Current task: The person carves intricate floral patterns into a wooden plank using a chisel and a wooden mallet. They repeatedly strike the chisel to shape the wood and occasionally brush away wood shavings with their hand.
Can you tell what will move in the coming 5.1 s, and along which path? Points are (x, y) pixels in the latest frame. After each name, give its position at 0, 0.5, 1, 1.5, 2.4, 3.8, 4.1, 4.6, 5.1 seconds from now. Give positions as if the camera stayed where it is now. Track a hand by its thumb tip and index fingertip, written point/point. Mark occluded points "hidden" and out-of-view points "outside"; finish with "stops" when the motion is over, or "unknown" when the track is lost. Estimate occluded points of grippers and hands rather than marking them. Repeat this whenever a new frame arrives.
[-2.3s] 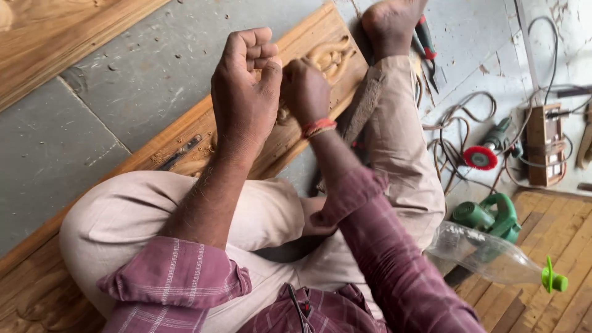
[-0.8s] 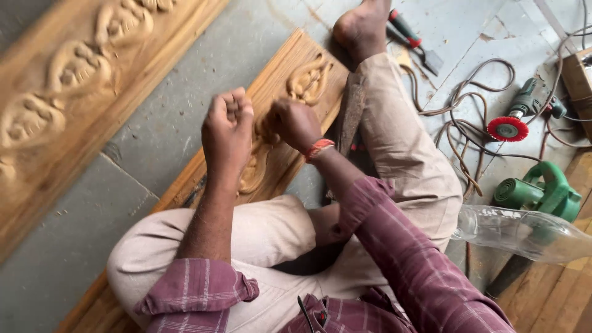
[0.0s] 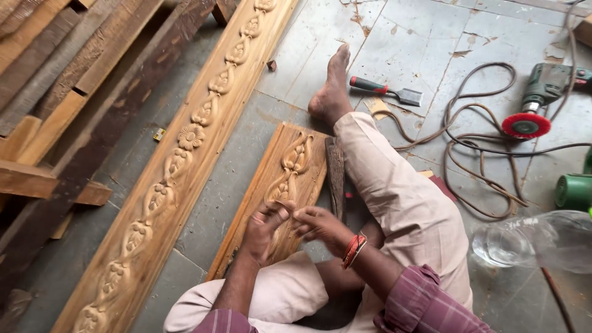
small brown piece of sandpaper: (283, 208) (263, 195) (264, 194) (259, 198) (266, 194) (268, 216) (278, 223) (273, 164) (251, 183)
left hand: (284, 212)/(282, 201) (268, 197)/(261, 199) (267, 196)/(260, 197) (266, 197)/(260, 200) (270, 195)/(263, 196) (275, 228)/(267, 224) (280, 224)/(271, 212) (254, 213)/(241, 203) (253, 212)/(244, 203)
right hand: (295, 213)/(295, 214) (307, 202)/(307, 205) (303, 207)/(303, 209) (303, 211)/(303, 212) (307, 216)/(308, 217) (295, 215)/(293, 198) (287, 226)/(286, 219) (273, 165)/(273, 160) (259, 181)/(253, 172)

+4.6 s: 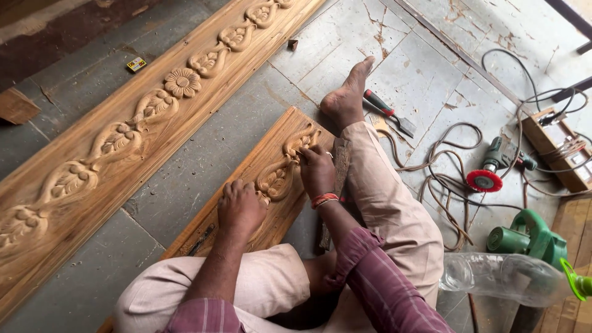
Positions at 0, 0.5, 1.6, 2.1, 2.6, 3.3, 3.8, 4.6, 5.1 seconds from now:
small brown piece of sandpaper: (299, 154) (267, 166) (272, 163) (272, 164) (271, 166) (261, 170) hidden hidden hidden
left hand: (261, 199)/(248, 182) (263, 198)/(252, 183) (263, 197)/(253, 183) (263, 196)/(252, 181) (262, 195)/(251, 181) (220, 163)/(211, 146) (222, 162)/(211, 148) (223, 163)/(215, 148) (226, 164)/(219, 150)
right hand: (299, 156)/(300, 151) (277, 167)/(275, 155) (279, 163)/(271, 161) (277, 161)/(270, 157) (279, 163)/(270, 157) (269, 166)/(260, 165) (256, 174)/(251, 171) (255, 181)/(248, 178) (259, 181)/(251, 182)

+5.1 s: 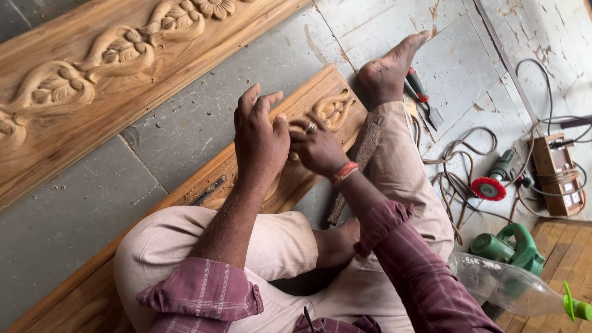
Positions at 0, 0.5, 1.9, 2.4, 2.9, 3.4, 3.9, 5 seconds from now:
small brown piece of sandpaper: hidden hidden hidden (308, 135) (333, 128) (321, 142) hidden (324, 139)
left hand: (281, 117)/(276, 98) (283, 118)/(278, 99) (282, 121)/(280, 102) (282, 123)/(281, 104) (293, 129)/(291, 113) (297, 130)/(295, 115) (296, 134)/(294, 121) (289, 136)/(287, 119)
right hand: (294, 144)/(285, 143) (292, 152)/(288, 144) (301, 144)/(295, 124) (325, 137)/(313, 126) (329, 141)/(331, 130) (320, 152)/(323, 132) (324, 147)/(325, 133) (322, 143)/(320, 139)

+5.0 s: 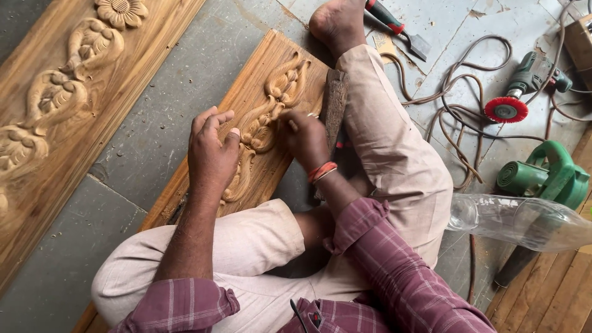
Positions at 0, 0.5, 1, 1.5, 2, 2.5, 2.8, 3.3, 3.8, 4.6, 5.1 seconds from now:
small brown piece of sandpaper: (280, 123) (260, 142) hidden hidden hidden (273, 114) (254, 129) hidden hidden hidden (273, 118)
left hand: (237, 136)/(230, 119) (230, 133)/(225, 118) stops
right hand: (280, 127)/(276, 124) (271, 151)/(257, 144) (266, 142)/(258, 147) (261, 140)/(253, 147) (266, 143)/(255, 147) (278, 122)/(271, 123) (269, 136)/(260, 129) (253, 141)/(242, 138) (263, 144)/(251, 142) (274, 142)/(262, 139) (280, 125)/(270, 123)

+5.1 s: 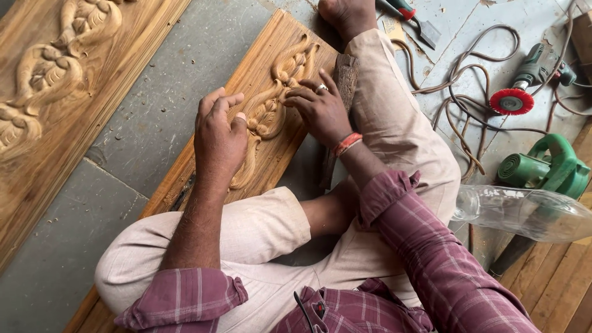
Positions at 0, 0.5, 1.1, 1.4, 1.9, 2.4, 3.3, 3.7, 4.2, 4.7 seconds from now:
small brown piece of sandpaper: (286, 100) hidden hidden hidden (287, 96) (298, 160) (290, 102) (291, 97) (284, 100) (269, 121)
left hand: (240, 119)/(238, 101) (241, 118)/(242, 103) (240, 116)/(241, 100) (239, 117)/(240, 101) (244, 116)/(243, 100) (299, 169)/(296, 157) (288, 104)/(284, 106) (289, 101)/(285, 101) (286, 105)/(281, 102) (268, 122)/(261, 121)
right hand: (293, 108)/(283, 105) (278, 111)/(268, 115) (275, 106)/(265, 114) (273, 109)/(260, 117) (295, 95)/(289, 98) (330, 166)/(318, 154) (362, 130)/(354, 117) stops

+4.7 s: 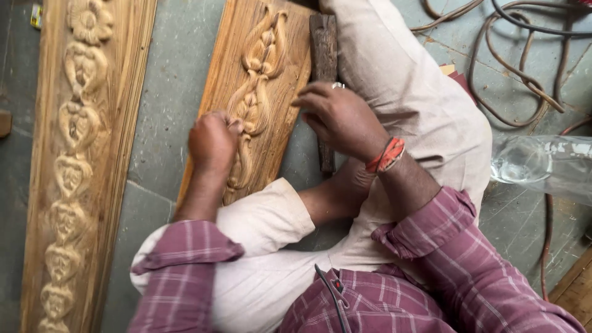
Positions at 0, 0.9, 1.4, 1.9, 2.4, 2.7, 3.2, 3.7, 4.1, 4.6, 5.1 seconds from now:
small brown piece of sandpaper: (235, 123) (242, 153) hidden hidden hidden hidden (240, 192) (245, 185) (305, 157) (302, 148) (398, 22)
left hand: (234, 125)/(227, 125) (167, 167)/(156, 157) (132, 160)/(124, 153) (132, 160)/(125, 153) (135, 160)/(129, 152) (158, 162)/(158, 153) (235, 198)/(241, 179) (237, 173)/(239, 172) (224, 169)/(221, 165) (226, 178)/(220, 177) (206, 172)/(203, 176)
right hand: (301, 119)/(294, 106) (241, 152)/(237, 148) (213, 181)/(201, 183) (215, 172)/(208, 174) (238, 122)/(227, 127) (251, 127)/(249, 126) (245, 185)/(243, 183) (254, 178)/(253, 174) (304, 160)/(312, 152) (303, 152)/(302, 149) (413, 29)/(404, 23)

